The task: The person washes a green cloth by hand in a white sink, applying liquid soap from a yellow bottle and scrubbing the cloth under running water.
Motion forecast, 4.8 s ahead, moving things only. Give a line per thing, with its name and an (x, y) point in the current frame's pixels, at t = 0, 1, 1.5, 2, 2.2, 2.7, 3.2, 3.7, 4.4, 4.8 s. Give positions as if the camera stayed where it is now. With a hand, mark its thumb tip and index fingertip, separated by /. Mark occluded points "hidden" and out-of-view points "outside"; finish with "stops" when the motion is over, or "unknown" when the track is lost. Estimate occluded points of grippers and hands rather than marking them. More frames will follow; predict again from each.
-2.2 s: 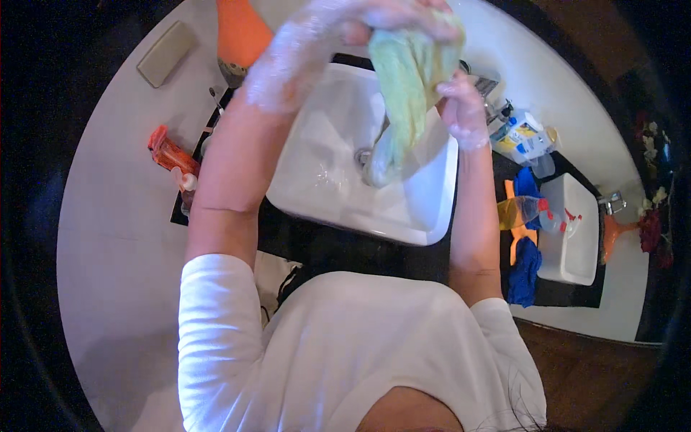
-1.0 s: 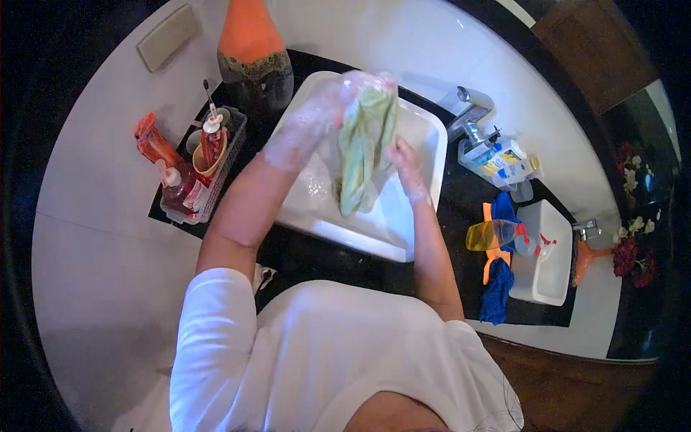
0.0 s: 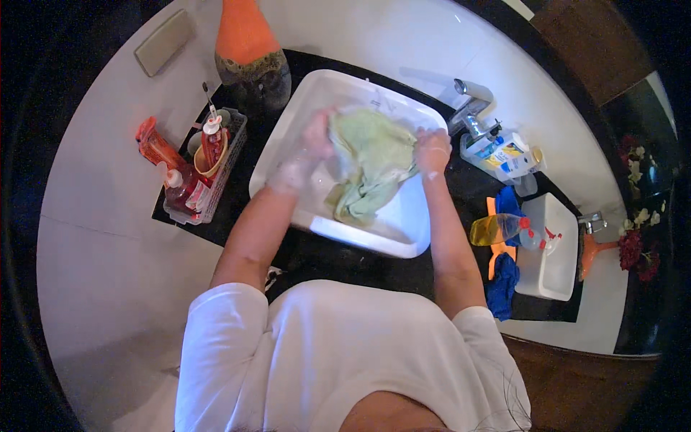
light green cloth: (370, 160) (345, 205) (354, 154) (370, 190) (363, 184) (350, 154) (373, 158) (375, 172) (395, 117) (418, 156)
left hand: (337, 129)/(361, 128) (364, 155)/(377, 141) (329, 101)/(354, 113) (382, 145)/(391, 149) (371, 153)/(379, 149) (333, 109)/(351, 117) (368, 150)/(374, 148) (372, 126)/(382, 121) (403, 45)/(410, 41) (333, 169)/(338, 164)
right hand: (415, 133)/(420, 140) (355, 150)/(358, 152) (376, 165)/(384, 155) (357, 149)/(361, 157) (374, 145)/(375, 146) (369, 152)/(376, 147) (341, 156)/(348, 155) (388, 138)/(384, 118) outside (488, 79)/(496, 72)

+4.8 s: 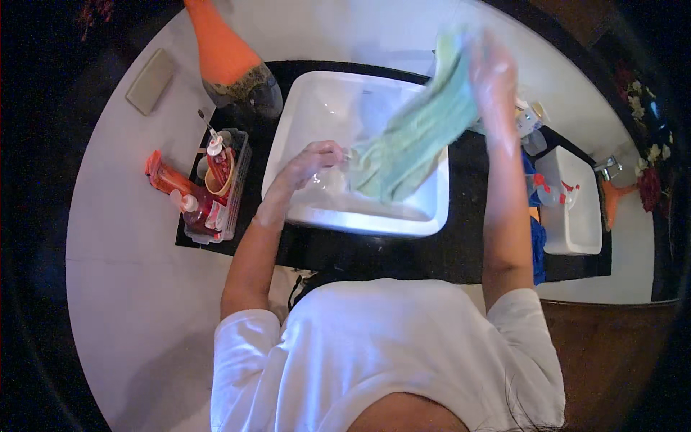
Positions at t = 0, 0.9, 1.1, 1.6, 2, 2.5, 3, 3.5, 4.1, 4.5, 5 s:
light green cloth: (419, 132) (401, 153) (359, 163) (358, 175) (364, 166) (363, 147) (365, 171) (368, 176) (359, 161) (380, 160) (359, 148)
left hand: (342, 161)/(346, 156) (329, 128)/(338, 129) (329, 111)/(338, 113) (356, 132)/(365, 136) (348, 135)/(358, 135) (324, 108)/(344, 117) (343, 134)/(354, 135) (358, 134)/(363, 139) (327, 128)/(340, 129) (362, 142)/(368, 139) (324, 119)/(340, 119)
right hand: (466, 42)/(473, 34) (451, 98)/(453, 89) (381, 147)/(377, 129) (297, 174)/(300, 168) (339, 134)/(346, 136) (390, 115)/(399, 108) (310, 148)/(315, 147) (343, 138)/(346, 139) (309, 152)/(316, 155) (321, 159)/(329, 162) (368, 148)/(370, 134)

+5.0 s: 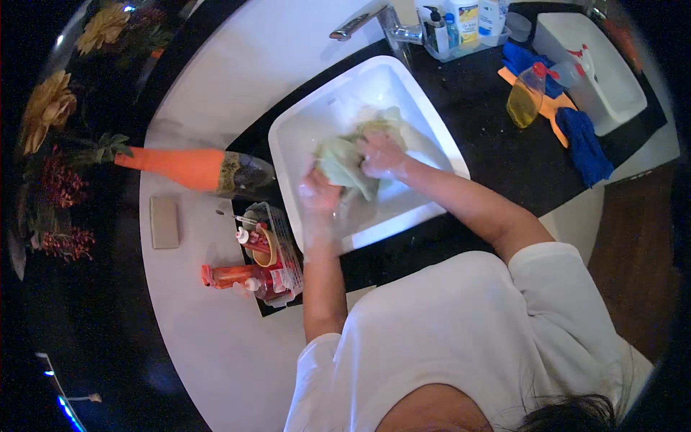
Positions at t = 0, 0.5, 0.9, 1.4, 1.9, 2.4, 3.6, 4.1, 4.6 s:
light green cloth: (354, 157) (369, 166) (368, 161) (339, 157) (365, 148) (348, 126) (392, 184) (370, 163) (387, 182)
left hand: (305, 157)/(321, 144) (348, 147)/(360, 139) (328, 149)/(343, 143) (297, 160)/(311, 146) (353, 151)/(360, 146) (339, 105)/(338, 102) (363, 138)/(370, 127) (319, 136)/(333, 130) (357, 141)/(364, 132)
right hand: (363, 151)/(357, 137) (347, 144)/(360, 146) (372, 118)/(383, 117) (371, 157)/(373, 144) (337, 175)/(347, 175) (343, 106)/(330, 83) (344, 152)/(352, 152) (383, 137)/(369, 123) (350, 146)/(357, 145)

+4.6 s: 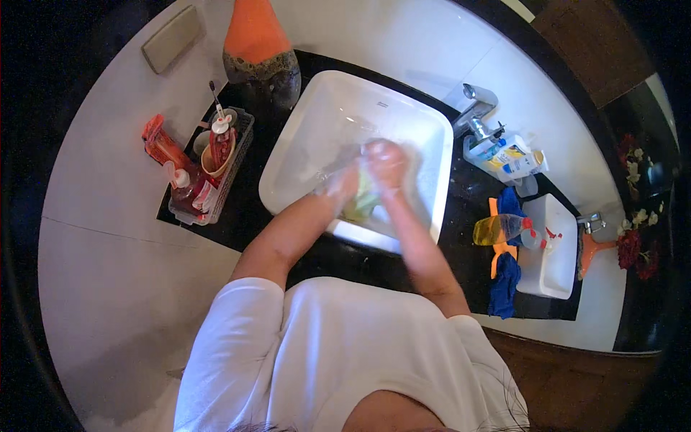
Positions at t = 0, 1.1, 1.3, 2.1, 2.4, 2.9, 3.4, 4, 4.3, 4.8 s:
light green cloth: (363, 197) (377, 174) (375, 182) (384, 116) (348, 172) (374, 161) (384, 120) (399, 163) (376, 147) (390, 157)
left hand: (369, 148)/(375, 147) (356, 146)/(365, 146) (378, 145)/(381, 142) (367, 90)/(371, 82) (358, 173)/(359, 160) (370, 137)/(377, 128) (392, 100)/(394, 96) (404, 164)/(405, 157) (379, 146)/(372, 144) (387, 122)/(388, 122)
right hand: (372, 148)/(375, 153) (341, 149)/(347, 151) (379, 142)/(379, 148) (394, 159)/(396, 153) (306, 175)/(312, 178) (380, 148)/(380, 149) (365, 149)/(384, 132) (379, 147)/(386, 151) (352, 157)/(358, 157) (410, 138)/(408, 138)

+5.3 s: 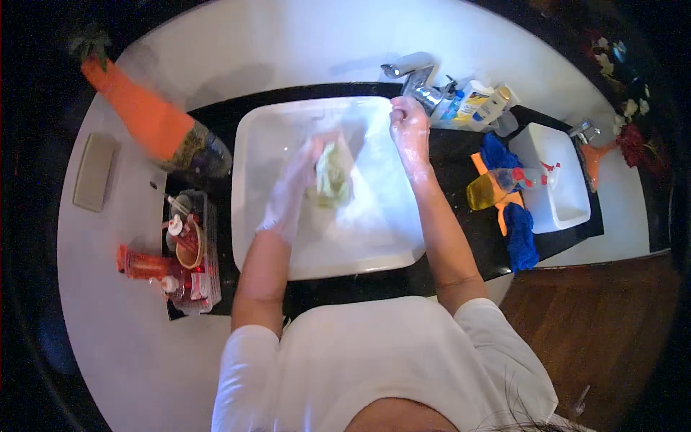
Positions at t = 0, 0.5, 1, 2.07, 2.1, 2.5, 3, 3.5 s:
light green cloth: (330, 175) (319, 182) (322, 179) (329, 169) (328, 169) (343, 164) (342, 178) (323, 146)
left hand: (311, 149)/(332, 138) (322, 174)/(332, 169) (317, 169)/(330, 161) (355, 156)/(351, 150) (355, 153)/(349, 148) (372, 153)/(366, 147) (369, 160)/(366, 151) (323, 88)/(323, 93)
right hand: (400, 110)/(397, 103) (438, 94)/(442, 93) (406, 126)/(407, 116) (351, 129)/(355, 135) (347, 127)/(351, 133) (332, 153)/(324, 165) (359, 145)/(347, 134) (354, 136)/(353, 138)

